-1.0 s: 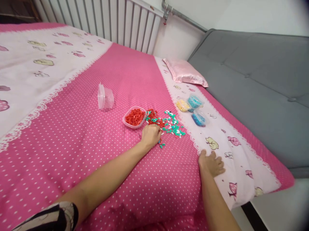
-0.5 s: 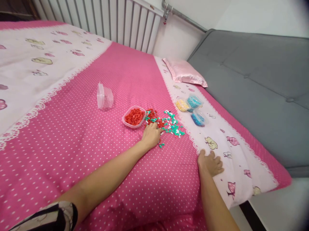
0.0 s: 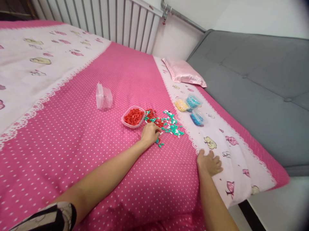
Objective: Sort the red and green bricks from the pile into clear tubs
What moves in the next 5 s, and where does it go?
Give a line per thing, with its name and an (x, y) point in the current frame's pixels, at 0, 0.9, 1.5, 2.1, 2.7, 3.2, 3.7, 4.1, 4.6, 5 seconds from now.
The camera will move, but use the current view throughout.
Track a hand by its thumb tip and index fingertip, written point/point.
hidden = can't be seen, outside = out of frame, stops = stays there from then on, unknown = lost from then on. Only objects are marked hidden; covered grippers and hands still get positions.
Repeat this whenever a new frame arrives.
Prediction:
left hand: (159, 132)/(161, 132) (157, 121)/(162, 124) (158, 134)/(160, 135) (157, 133)/(160, 132) (163, 124)/(166, 125) (163, 127)/(165, 131) (158, 140)/(159, 141) (158, 139)/(160, 139) (165, 129)/(166, 132) (163, 122)/(167, 131)

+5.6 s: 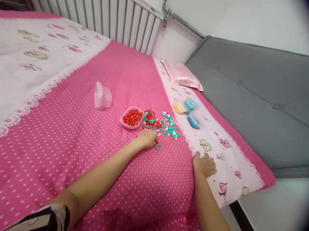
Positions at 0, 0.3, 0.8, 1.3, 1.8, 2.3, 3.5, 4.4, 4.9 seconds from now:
handful of red bricks: (155, 133) (155, 133) (155, 133) (152, 131) hidden hidden hidden hidden (149, 121)
left hand: (155, 144)/(159, 144) (155, 144)/(159, 146) (163, 130)/(165, 132) (159, 123)/(164, 129) (153, 138)/(157, 137) (152, 139)/(155, 139) (163, 130)/(162, 133) (159, 136)/(158, 136) (154, 114)/(154, 114)

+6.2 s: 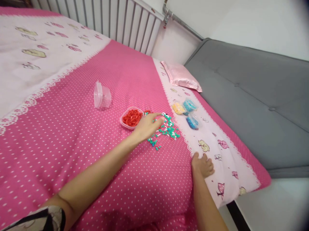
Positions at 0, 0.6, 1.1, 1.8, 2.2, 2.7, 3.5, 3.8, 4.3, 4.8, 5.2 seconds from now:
left hand: (163, 119)/(162, 116) (160, 136)/(151, 123) (164, 150)/(162, 133) (174, 169)/(174, 153) (176, 176)/(179, 163) (157, 137)/(160, 137) (165, 151)/(164, 154) (165, 152)/(165, 154) (170, 142)/(170, 142) (159, 126)/(156, 130) (156, 143)/(158, 142)

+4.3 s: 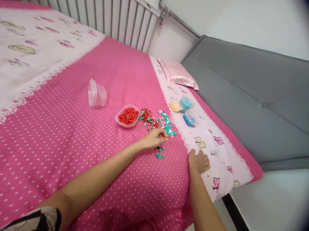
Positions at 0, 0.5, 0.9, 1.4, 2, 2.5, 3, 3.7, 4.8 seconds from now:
left hand: (166, 139)/(166, 140) (155, 124)/(153, 128) (152, 142)/(155, 140) (150, 142)/(151, 140) (158, 130)/(156, 129) (157, 126)/(158, 128) (155, 140)/(157, 140) (154, 141)/(155, 141) (156, 123)/(155, 129)

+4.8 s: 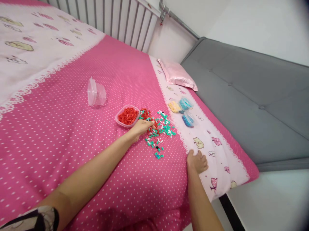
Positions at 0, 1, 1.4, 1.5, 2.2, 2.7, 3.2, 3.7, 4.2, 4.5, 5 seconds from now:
left hand: (155, 123)/(155, 129) (149, 133)/(149, 131) (158, 131)/(155, 129) (160, 128)/(158, 129) (155, 120)/(158, 125) (152, 131)/(152, 126) (151, 132)/(151, 130) (158, 127)/(157, 127) (153, 120)/(161, 124) (156, 122)/(161, 128) (155, 135)/(161, 133)

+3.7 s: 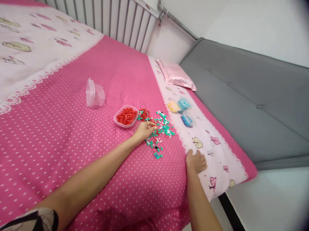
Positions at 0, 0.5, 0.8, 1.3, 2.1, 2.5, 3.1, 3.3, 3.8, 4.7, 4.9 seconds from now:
handful of red bricks: hidden (151, 129) (148, 131) hidden hidden hidden hidden hidden (151, 129) (120, 105) (116, 104)
left hand: (157, 128)/(156, 127) (152, 120)/(160, 124) (155, 122)/(160, 128) (154, 136)/(160, 133) (156, 135)/(157, 137) (157, 125)/(158, 129) (156, 137)/(158, 137) (155, 137)/(157, 137) (161, 133)/(159, 131) (116, 97)/(122, 94) (108, 93)/(117, 92)

